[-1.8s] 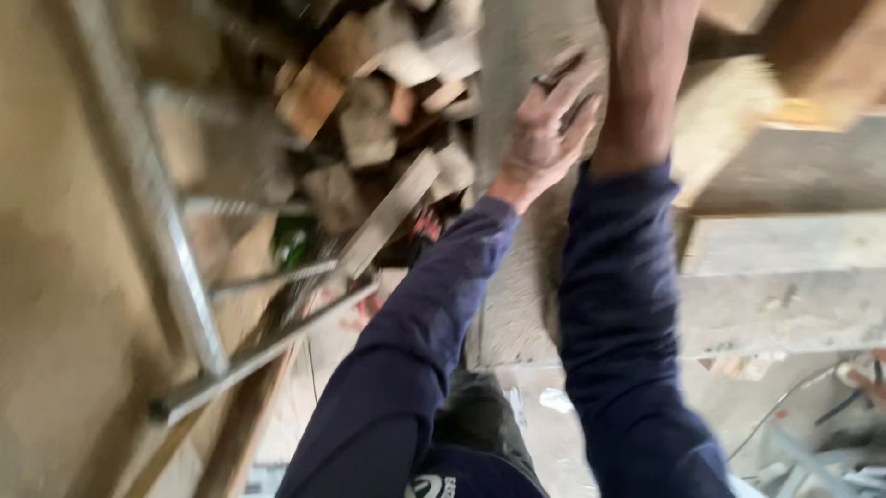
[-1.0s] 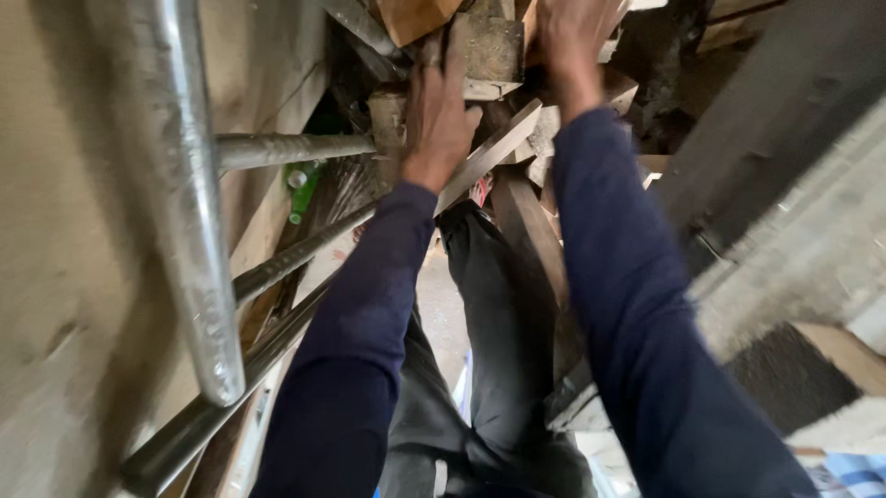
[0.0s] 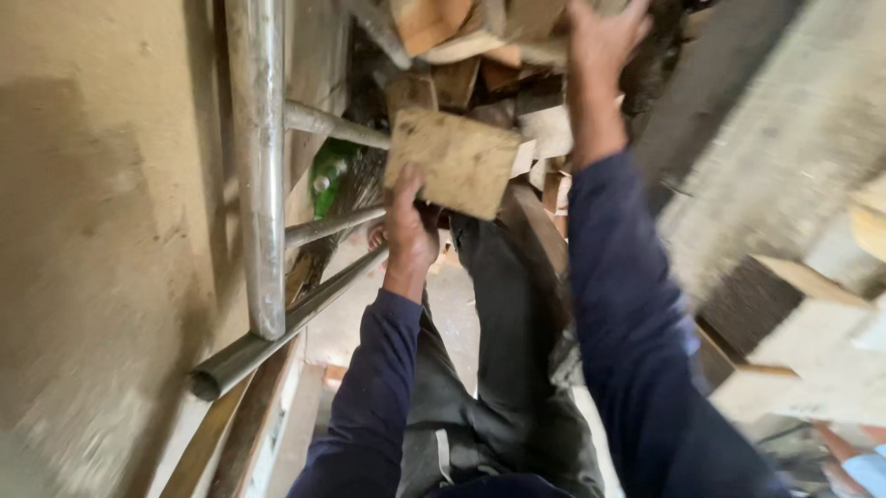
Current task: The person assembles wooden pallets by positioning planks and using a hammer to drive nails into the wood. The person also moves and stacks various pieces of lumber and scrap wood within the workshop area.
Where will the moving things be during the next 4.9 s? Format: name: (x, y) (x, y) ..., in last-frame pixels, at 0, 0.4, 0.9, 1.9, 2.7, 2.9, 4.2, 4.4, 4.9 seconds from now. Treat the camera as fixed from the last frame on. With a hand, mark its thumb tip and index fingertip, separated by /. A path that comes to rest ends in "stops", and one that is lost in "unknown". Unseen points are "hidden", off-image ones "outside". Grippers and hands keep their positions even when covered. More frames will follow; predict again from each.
wide stained wood block: (453, 163) (504, 217) outside outside stops
wide pale-edged wood block: hidden (789, 180) outside hidden hidden hidden hidden hidden hidden
rough tan wood block: hidden hidden hidden hidden (474, 83) (480, 94) outside stops
light orange wood block: hidden hidden hidden hidden (549, 9) (556, 45) outside stops
left hand: (409, 175)/(411, 158) (456, 225)/(474, 176) outside (486, 168)/(473, 147) (461, 63)/(478, 54) (453, 94)/(483, 89) unknown

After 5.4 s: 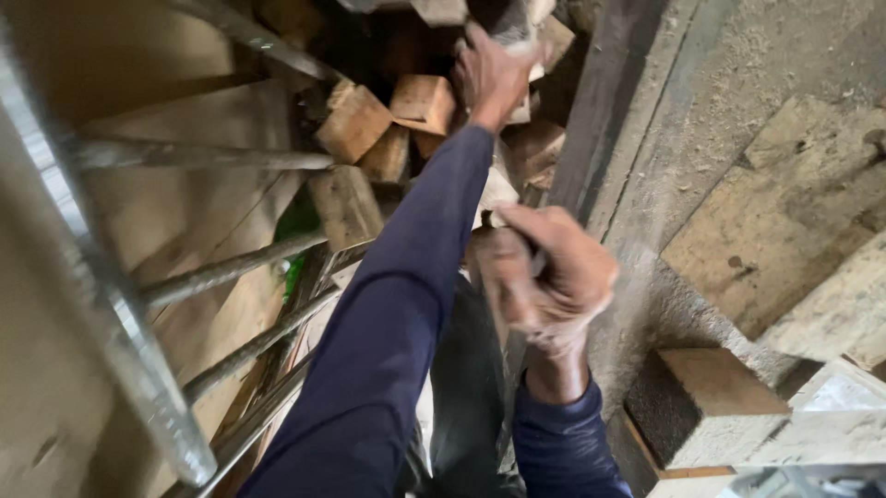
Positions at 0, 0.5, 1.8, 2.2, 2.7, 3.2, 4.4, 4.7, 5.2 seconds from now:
grey weathered wood block: (519, 28) (437, 106) outside hidden hidden hidden hidden hidden hidden
reddish-stained wood block: hidden hidden hidden hidden outside outside (462, 269) (439, 269) (420, 390)
long brown wood block: hidden hidden hidden hidden hidden hidden hidden (508, 25) (325, 386)
left hand: (540, 54)/(467, 21) (389, 108)/(406, 81) outside unknown
right hand: (512, 238)/(514, 216) (522, 222)/(545, 183) (530, 290)/(488, 269) (506, 342)/(508, 305) (493, 317)/(494, 294) (480, 299)/(487, 281) (437, 349)/(534, 251) (433, 350)/(525, 243) (443, 441)/(510, 281)

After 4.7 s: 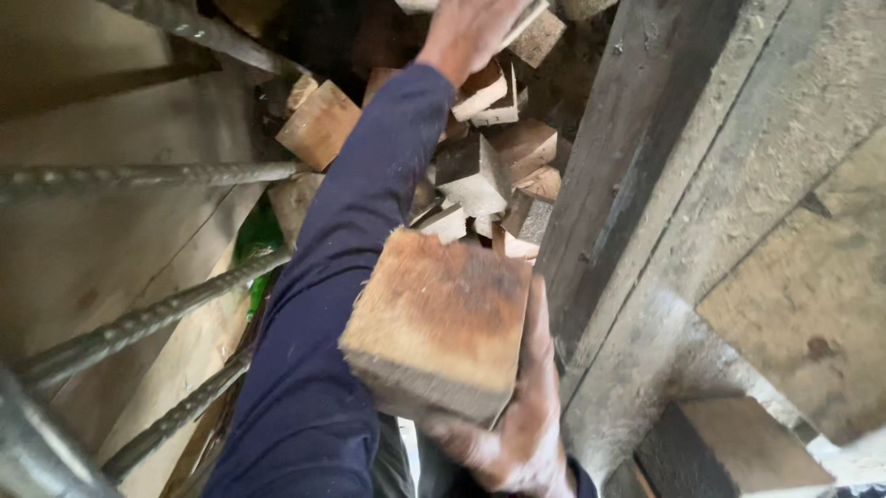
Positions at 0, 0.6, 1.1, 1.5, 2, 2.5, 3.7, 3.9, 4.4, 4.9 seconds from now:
reddish-stained wood block: (440, 321) outside outside outside outside outside outside outside outside outside
long brown wood block: (512, 17) (288, 434) outside outside outside outside outside stops
left hand: (502, 28)/outside (256, 420)/(301, 345) outside outside outside outside outside outside outside outside
right hand: (437, 432)/(540, 284) outside/(539, 361) outside outside outside outside outside (787, 494)/(832, 485) (773, 469)/(832, 470) (761, 467)/(834, 459)

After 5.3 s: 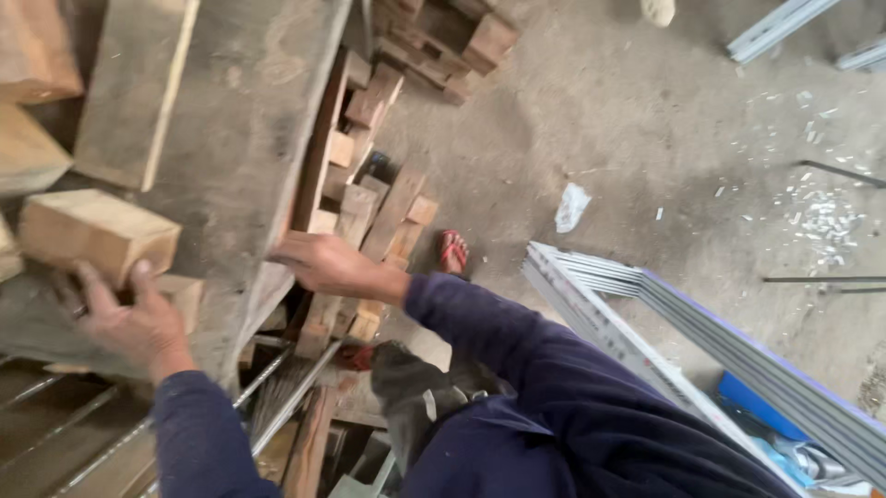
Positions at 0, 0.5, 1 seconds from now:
reddish-stained wood block: (100, 235) (159, 226) outside
left hand: (142, 261)/(81, 262) (213, 234)/(142, 244) (651, 64)/(656, 50)
right hand: (291, 269)/(267, 254) (568, 243)/(558, 232) (666, 81)/(656, 63)

